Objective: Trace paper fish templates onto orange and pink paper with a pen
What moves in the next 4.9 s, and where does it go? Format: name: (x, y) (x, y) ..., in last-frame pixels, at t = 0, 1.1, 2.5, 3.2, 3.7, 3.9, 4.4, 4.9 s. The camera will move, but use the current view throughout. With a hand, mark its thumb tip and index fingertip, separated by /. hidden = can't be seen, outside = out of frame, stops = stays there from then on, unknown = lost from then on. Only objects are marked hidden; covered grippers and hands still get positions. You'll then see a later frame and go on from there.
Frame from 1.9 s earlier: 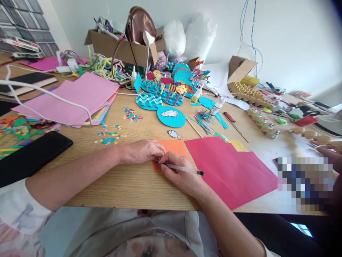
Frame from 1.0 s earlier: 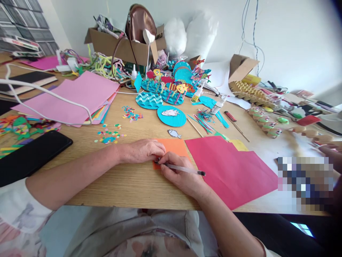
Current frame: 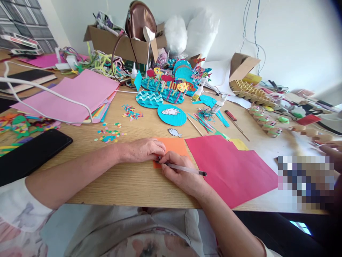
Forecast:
translucent pen with black end: (182, 168) (189, 168) (192, 169) (193, 169) (192, 169) (193, 168) (193, 169) (196, 167)
white paper fish template: (159, 158) (163, 160) (166, 161) stops
left hand: (162, 157)/(157, 165) (163, 158)/(161, 165) (166, 160)/(165, 169) (168, 158)/(162, 168) (168, 160)/(164, 168) (168, 160)/(164, 168) (171, 161)/(168, 169) (170, 162)/(167, 169)
right hand: (165, 166)/(160, 166) (172, 169)/(170, 170) (175, 168)/(171, 169) (177, 168)/(174, 170) (178, 168)/(173, 170) (178, 168)/(173, 169) (178, 168)/(173, 169) (180, 167)/(176, 169)

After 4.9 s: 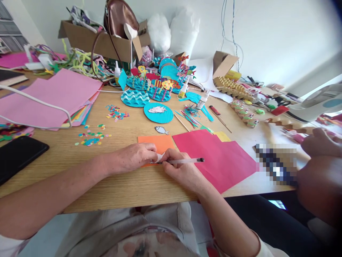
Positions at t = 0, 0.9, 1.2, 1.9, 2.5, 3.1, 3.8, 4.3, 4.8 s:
translucent pen with black end: (181, 161) (179, 157) (180, 155) (183, 152) (183, 153) (187, 156) (191, 157) (194, 158) (194, 159)
left hand: (156, 159)/(154, 166) (155, 160)/(156, 166) (154, 158)/(157, 165) (153, 159)/(156, 166) (153, 158)/(161, 164) (149, 158)/(161, 163) (150, 159)/(168, 163) stops
right hand: (166, 163)/(162, 165) (168, 162)/(164, 163) (170, 161)/(166, 162) (171, 158)/(169, 158) (171, 158)/(169, 159) (174, 160)/(172, 161) (178, 162)/(176, 162) stops

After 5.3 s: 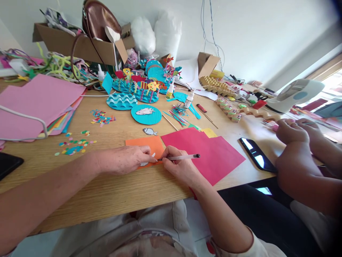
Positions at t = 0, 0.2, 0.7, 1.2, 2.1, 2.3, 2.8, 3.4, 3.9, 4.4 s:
translucent pen with black end: (179, 158) (176, 157) (177, 155) (178, 154) (175, 155) (175, 155) (175, 153) stops
left hand: (143, 162)/(156, 166) (144, 163)/(156, 166) (142, 163)/(156, 165) (136, 162)/(149, 164) (138, 162)/(149, 165) (138, 162)/(149, 164) (137, 163)/(150, 163) (136, 163)/(148, 164) stops
right hand: (165, 160)/(164, 161) (163, 159)/(161, 160) (163, 156)/(160, 158) (164, 156)/(163, 157) (162, 158)/(160, 159) (162, 157)/(161, 159) (162, 155)/(162, 156) (163, 154)/(162, 155) (162, 154)/(161, 155) (160, 154)/(160, 156)

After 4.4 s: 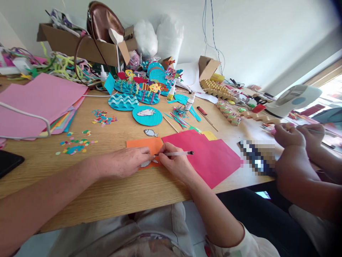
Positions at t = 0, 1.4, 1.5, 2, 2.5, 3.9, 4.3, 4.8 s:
translucent pen with black end: (174, 153) (168, 154) (167, 154) (163, 151) (160, 149) (153, 150) (151, 150) (148, 150)
right hand: (161, 155)/(160, 157) (157, 157)/(155, 159) (156, 157)/(155, 158) (152, 156)/(152, 157) (150, 155)/(148, 156) (143, 156)/(142, 156) (140, 158)/(139, 158) (137, 160)/(136, 161)

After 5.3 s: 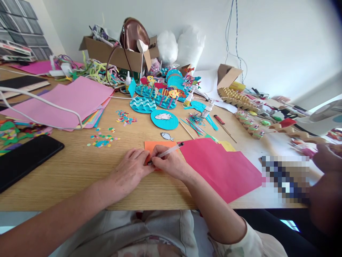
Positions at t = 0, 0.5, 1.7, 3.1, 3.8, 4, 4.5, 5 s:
translucent pen with black end: (166, 152) (179, 164) (172, 167) (185, 174) (183, 174) (182, 174) (183, 173) (186, 180)
white paper fish template: (152, 163) (152, 163) (152, 163) (161, 164) (164, 164) (163, 164) (126, 162) (119, 169)
left hand: (149, 169)/(156, 166) (153, 166)/(160, 163) (149, 157)/(150, 164) (155, 162)/(158, 164) (159, 164)/(163, 163) (159, 164)/(163, 163) (115, 165)/(128, 162) (136, 153)/(146, 161)
right hand: (155, 161)/(154, 161) (165, 158)/(163, 161) (155, 167)/(152, 167) (174, 165)/(171, 158) (174, 165)/(172, 155) (175, 165)/(172, 155) (176, 165)/(173, 155) (171, 169)/(167, 166)

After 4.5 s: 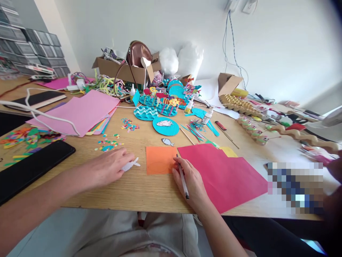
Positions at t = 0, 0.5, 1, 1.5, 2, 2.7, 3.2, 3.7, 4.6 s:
translucent pen with black end: (182, 177) (184, 183) (176, 177) (174, 177) (177, 179) (179, 179) (175, 177) (178, 179) (174, 177)
white paper fish template: (129, 165) (122, 171) stops
left hand: (119, 168)/(131, 165) (138, 157)/(146, 165) (145, 158)/(148, 166) stops
right hand: (175, 169)/(172, 159) (170, 172)/(166, 169) (163, 169)/(160, 170) (162, 168)/(158, 168) (164, 172)/(161, 173) (165, 174)/(163, 177) (161, 170)/(158, 170) (164, 172)/(161, 174) (161, 170)/(158, 171)

